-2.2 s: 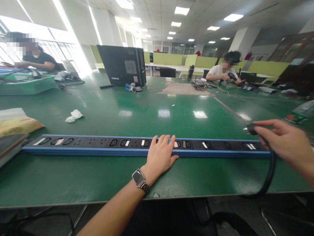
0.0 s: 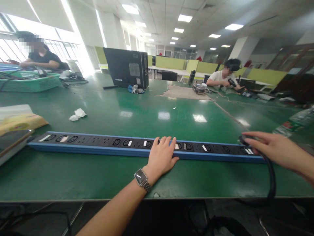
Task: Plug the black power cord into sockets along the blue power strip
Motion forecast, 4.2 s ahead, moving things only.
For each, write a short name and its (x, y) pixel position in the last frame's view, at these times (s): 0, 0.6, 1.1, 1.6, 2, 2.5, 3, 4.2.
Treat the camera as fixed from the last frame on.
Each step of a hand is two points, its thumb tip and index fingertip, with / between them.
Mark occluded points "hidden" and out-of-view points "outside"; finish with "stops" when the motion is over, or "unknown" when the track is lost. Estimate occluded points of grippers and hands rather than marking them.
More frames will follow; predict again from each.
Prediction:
black power cord with plug: (271, 172) (261, 174) (260, 175) (260, 175) (254, 185) (263, 173) (216, 169) (209, 171)
left hand: (178, 157)/(176, 139) (178, 157)/(177, 139) (176, 157)/(176, 140) (177, 158)/(176, 140) (177, 157)/(176, 140) (177, 157)/(176, 140) (177, 158)/(176, 140) (185, 161)/(184, 141)
right hand: (245, 139)/(242, 137) (237, 147)/(234, 148) (234, 146)/(232, 149) (236, 146)/(234, 149) (240, 150)/(241, 147) (251, 138)/(251, 138) (200, 143)/(200, 144) (205, 134)/(206, 140)

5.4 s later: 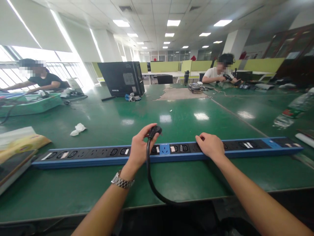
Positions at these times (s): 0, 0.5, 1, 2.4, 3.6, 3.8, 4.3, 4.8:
black power cord with plug: (149, 172) (161, 177) (168, 177) (126, 180) (185, 172) (210, 171) (218, 174) (212, 180)
left hand: (159, 133)/(157, 125) (165, 151)/(166, 143) (164, 148)/(166, 140) (139, 145)/(135, 136) (176, 146)/(175, 130) (190, 149)/(186, 131) (189, 159)/(183, 143) (189, 158)/(184, 144)
right hand: (197, 136)/(199, 142) (197, 137)/(199, 142) (197, 137)/(200, 143) (197, 137)/(200, 143) (191, 130)/(188, 135) (189, 140)/(188, 141) (192, 142)/(193, 144) (194, 144)/(196, 146)

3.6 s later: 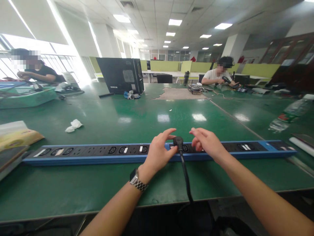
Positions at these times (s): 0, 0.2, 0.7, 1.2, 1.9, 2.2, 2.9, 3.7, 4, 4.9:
black power cord with plug: (185, 172) (210, 171) (217, 174) (211, 180) (266, 172) (264, 171) (258, 168) (258, 172) stops
left hand: (176, 146)/(176, 130) (190, 149)/(187, 131) (189, 158)/(183, 143) (189, 158)/(184, 143) stops
right hand: (192, 130)/(188, 135) (190, 140)/(188, 141) (192, 143)/(193, 144) (194, 144)/(195, 147) (233, 141)/(232, 141) (233, 140)/(232, 142) (230, 140)/(230, 142) (230, 143)/(230, 145) (229, 143)/(229, 146) (231, 141)/(236, 146)

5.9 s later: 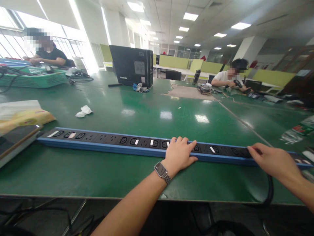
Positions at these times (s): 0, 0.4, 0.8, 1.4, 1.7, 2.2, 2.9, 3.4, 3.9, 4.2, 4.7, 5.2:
black power cord with plug: (270, 184) (246, 174) (229, 171) (221, 175) (221, 175) (219, 174) (212, 166) (170, 174) (170, 174) (179, 174) (158, 170) (127, 172)
left hand: (198, 159)/(196, 142) (197, 159)/(196, 143) (198, 159)/(196, 143) (197, 159)/(196, 142) (197, 159)/(197, 142) (211, 158)/(209, 143) (204, 127)/(202, 118) (177, 144)/(177, 138) (176, 145)/(177, 140) (176, 148)/(179, 141) (169, 131)/(166, 125) (143, 143)/(142, 135)
right hand: (250, 149)/(254, 153) (228, 140)/(232, 146) (209, 140)/(213, 145) (205, 142)/(208, 147) (204, 142)/(207, 146) (212, 139)/(213, 145) stops

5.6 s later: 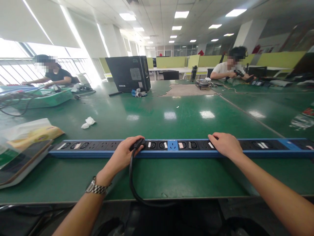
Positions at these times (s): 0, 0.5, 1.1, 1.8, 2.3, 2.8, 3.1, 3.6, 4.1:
black power cord with plug: (131, 176) (133, 177) (128, 174) (172, 173) (176, 173) (136, 174) (134, 178) stops
left hand: (144, 145)/(144, 139) (144, 147)/(145, 140) (137, 139)/(135, 132) (173, 145)/(175, 138) (171, 147)/(176, 140) (143, 140)/(140, 132) (141, 145)/(143, 139) (142, 145)/(143, 139) (144, 147)/(144, 141)

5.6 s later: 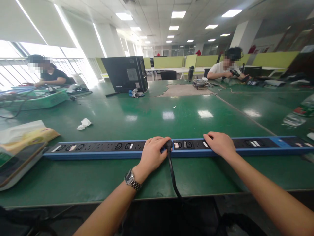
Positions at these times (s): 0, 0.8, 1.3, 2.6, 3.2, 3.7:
black power cord with plug: (172, 172) (228, 169) (219, 170) (277, 169) (268, 172) (267, 172)
left hand: (169, 148)/(171, 140) (192, 155)/(187, 139) (191, 154)/(187, 140) (191, 154)/(191, 141) stops
right hand: (205, 134)/(207, 141) (200, 139)/(198, 141) (196, 140)/(199, 144) (243, 137)/(242, 138) (238, 139)/(237, 138) (235, 140)/(237, 140)

